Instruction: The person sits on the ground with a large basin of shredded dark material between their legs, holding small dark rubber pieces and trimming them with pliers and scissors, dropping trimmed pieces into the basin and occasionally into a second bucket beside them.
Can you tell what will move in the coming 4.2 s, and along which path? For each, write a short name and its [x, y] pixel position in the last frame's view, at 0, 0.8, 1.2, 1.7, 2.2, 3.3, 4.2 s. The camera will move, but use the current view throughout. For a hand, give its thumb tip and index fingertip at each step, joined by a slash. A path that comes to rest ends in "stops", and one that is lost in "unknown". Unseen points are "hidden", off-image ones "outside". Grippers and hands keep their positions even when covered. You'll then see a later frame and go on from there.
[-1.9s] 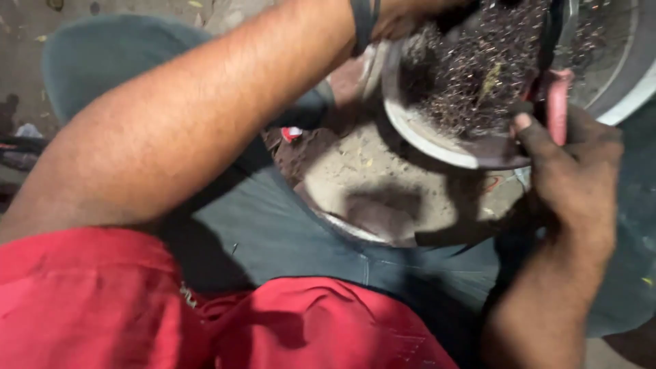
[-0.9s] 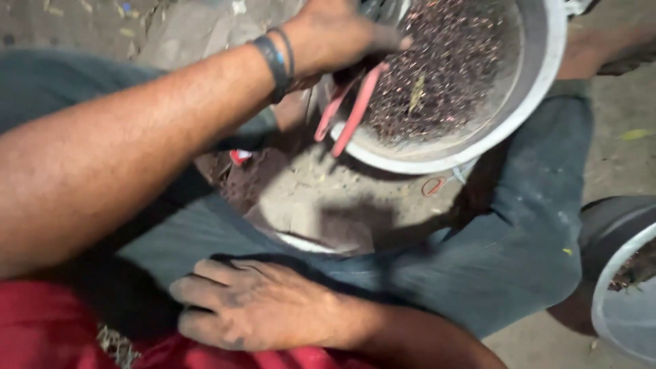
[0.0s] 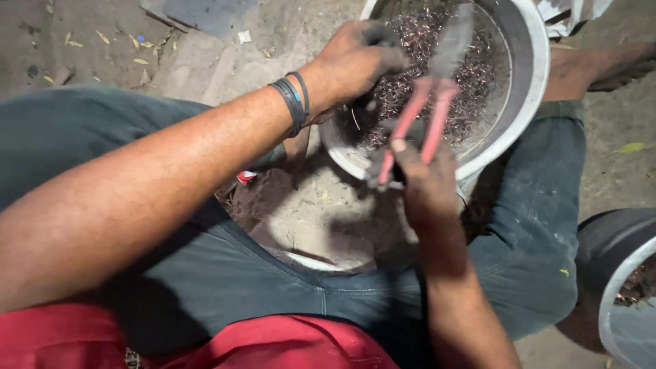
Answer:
red-handled cutting pliers: [433, 94] [456, 115] [462, 106] [453, 99] [451, 103] [474, 115] [412, 103]
small dark ribbed motor armature: [366, 100] [395, 27] [403, 24] [394, 36] [393, 45] outside [420, 1]
left hand: [405, 62]/[404, 56] outside outside outside outside/[422, 27] outside [394, 21]/outside
right hand: [397, 144]/[389, 128] [422, 145]/[431, 124] [436, 130]/[456, 107] [449, 124]/[468, 99] [447, 126]/[463, 110] [436, 138]/[446, 118] [398, 149]/[385, 132]

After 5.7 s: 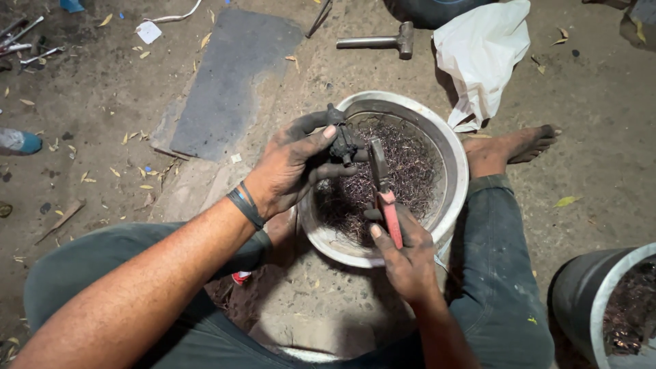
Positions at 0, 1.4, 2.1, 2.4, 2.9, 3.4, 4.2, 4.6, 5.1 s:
red-handled cutting pliers: [384, 195] [379, 197] [349, 210] [357, 215] [359, 215] [371, 201] [382, 197] stops
small dark ribbed motor armature: [342, 139] [330, 142] [325, 137] [323, 138] [322, 131] [328, 131] [347, 144] [345, 151] [335, 150]
left hand: [328, 129]/[341, 117] [321, 133]/[329, 119] [324, 124]/[339, 109] [329, 136]/[336, 114] [334, 136]/[338, 122] [329, 135]/[332, 98] [347, 175]/[358, 115] [352, 183]/[356, 126] [355, 180]/[349, 132]
right hand: [376, 229]/[372, 212] [362, 231]/[364, 222] [352, 250]/[346, 233] [359, 249]/[358, 235] [358, 246]/[358, 231] [359, 235]/[360, 223] [377, 227]/[381, 212] stops

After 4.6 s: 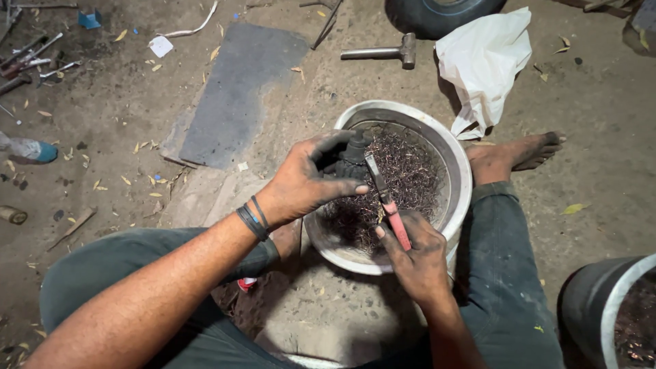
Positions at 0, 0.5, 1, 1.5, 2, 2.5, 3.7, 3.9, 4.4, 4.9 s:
red-handled cutting pliers: [387, 203] [385, 206] [323, 298] [319, 281] stops
small dark ribbed motor armature: [352, 161] [342, 160] [316, 168] [358, 179] [355, 229] [352, 269] hidden hidden hidden hidden
orange-handled scissors: hidden hidden hidden hidden hidden hidden [437, 272] [446, 272] [466, 273] [438, 269]
left hand: [359, 191]/[362, 138] [362, 189]/[355, 143] [334, 178]/[328, 168] [363, 203]/[363, 168] [405, 289]/[410, 271] [368, 286]/[373, 273] [318, 254]/[318, 242] [320, 266]/[320, 247] [353, 317]/[358, 292] [348, 302]/[343, 305]
right hand: [381, 232]/[386, 218] [378, 234]/[384, 220] [338, 305]/[355, 300] [495, 216]/[503, 217] [416, 236]/[433, 220] [405, 248]/[421, 248] [428, 237]/[425, 246] [434, 241]/[427, 252] [451, 273]/[473, 234] [430, 264]/[471, 222]

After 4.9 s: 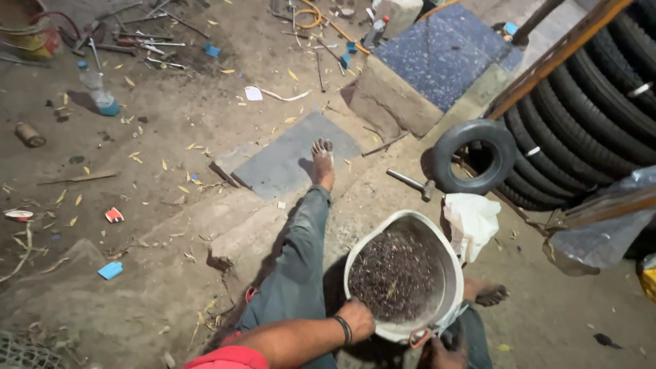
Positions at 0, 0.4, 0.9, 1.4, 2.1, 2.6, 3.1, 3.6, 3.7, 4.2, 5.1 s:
small dark ribbed motor armature: hidden hidden hidden [376, 320] [394, 301] [393, 308] [392, 306] [396, 303] [394, 302] [390, 305] [381, 305]
orange-handled scissors: [433, 331] [438, 339] [429, 347] [443, 362] [440, 353] [446, 353] [419, 347] [445, 351] [449, 347] [418, 326] [427, 345]
left hand: [377, 327]/[370, 329] [383, 319]/[382, 313] [375, 339]/[369, 339] [382, 327]/[386, 318] [398, 317]/[407, 300] [397, 320]/[403, 297] [392, 317]/[397, 291] [395, 301]/[399, 294] [392, 294]/[396, 292] [394, 294]/[403, 301] [383, 289]/[386, 299]
right hand: [430, 324]/[461, 306] [435, 336]/[463, 317] [432, 342]/[454, 329] [436, 343]/[438, 333] [416, 333]/[414, 322] [422, 328]/[421, 322] [413, 319]/[417, 307] [426, 325]/[421, 314] [433, 322]/[426, 311] [407, 310]/[413, 301] [409, 317]/[415, 324]

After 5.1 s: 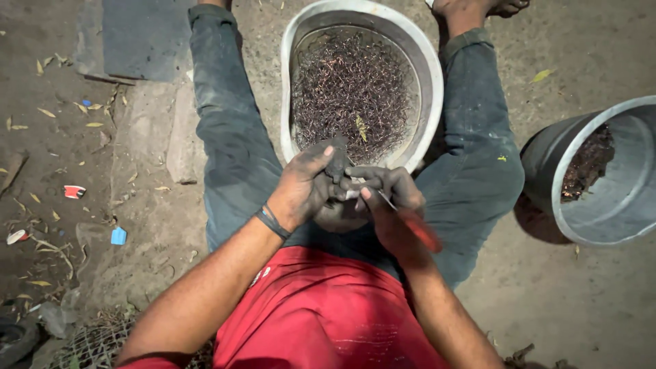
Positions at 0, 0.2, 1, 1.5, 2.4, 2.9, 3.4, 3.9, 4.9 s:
small dark ribbed motor armature: [336, 166] [338, 170] [356, 157] [364, 150] [342, 153] [309, 136] [316, 149] [342, 169] [316, 152]
orange-handled scissors: [396, 210] [402, 208] [395, 159] [407, 173] [436, 169] [439, 169] [390, 180] [425, 167] [389, 168]
left hand: [330, 147]/[342, 152] [329, 160]/[349, 152] [355, 150]/[361, 131] [369, 164]/[370, 135] [343, 170]/[347, 136] [331, 146]/[316, 120] [331, 150]/[324, 124] [353, 179]/[350, 145] [314, 149]/[322, 127]
right hand: [363, 186]/[373, 190] [375, 195]/[373, 194] [383, 145]/[391, 125] [388, 151]/[386, 145] [416, 150]/[419, 147] [408, 149]/[417, 127] [372, 160]/[361, 154] [407, 147]/[399, 138] [366, 175]/[368, 149]

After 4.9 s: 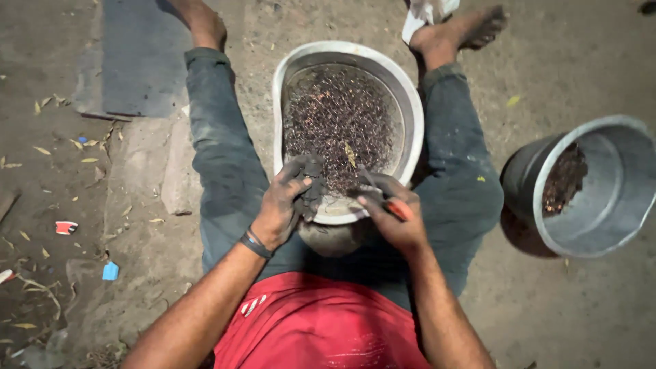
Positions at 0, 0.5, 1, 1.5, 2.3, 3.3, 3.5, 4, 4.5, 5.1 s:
small dark ribbed motor armature: [312, 182] [327, 195] [326, 193] [332, 192] [267, 166] [318, 198] [317, 202] [315, 200] [313, 193] [315, 204]
orange-handled scissors: [381, 195] [381, 205] [386, 209] [384, 218] [438, 219] [418, 220] [406, 221] [381, 243] [371, 234] [374, 240]
left hand: [310, 180]/[317, 159] [334, 210]/[334, 176] [336, 210]/[332, 177] [340, 209]/[334, 174] [256, 157]/[278, 147] [324, 212]/[325, 176] [332, 222]/[329, 185] [332, 218]/[331, 188] [288, 175]/[322, 172] [302, 183]/[324, 179]
right hand: [360, 202]/[360, 178] [355, 197]/[358, 197] [364, 202]/[361, 204] [363, 205]/[360, 203] [417, 199]/[416, 203] [381, 210]/[379, 194] [370, 214]/[365, 198] [352, 229]/[347, 218] [345, 217]/[342, 203] [344, 222]/[342, 211]

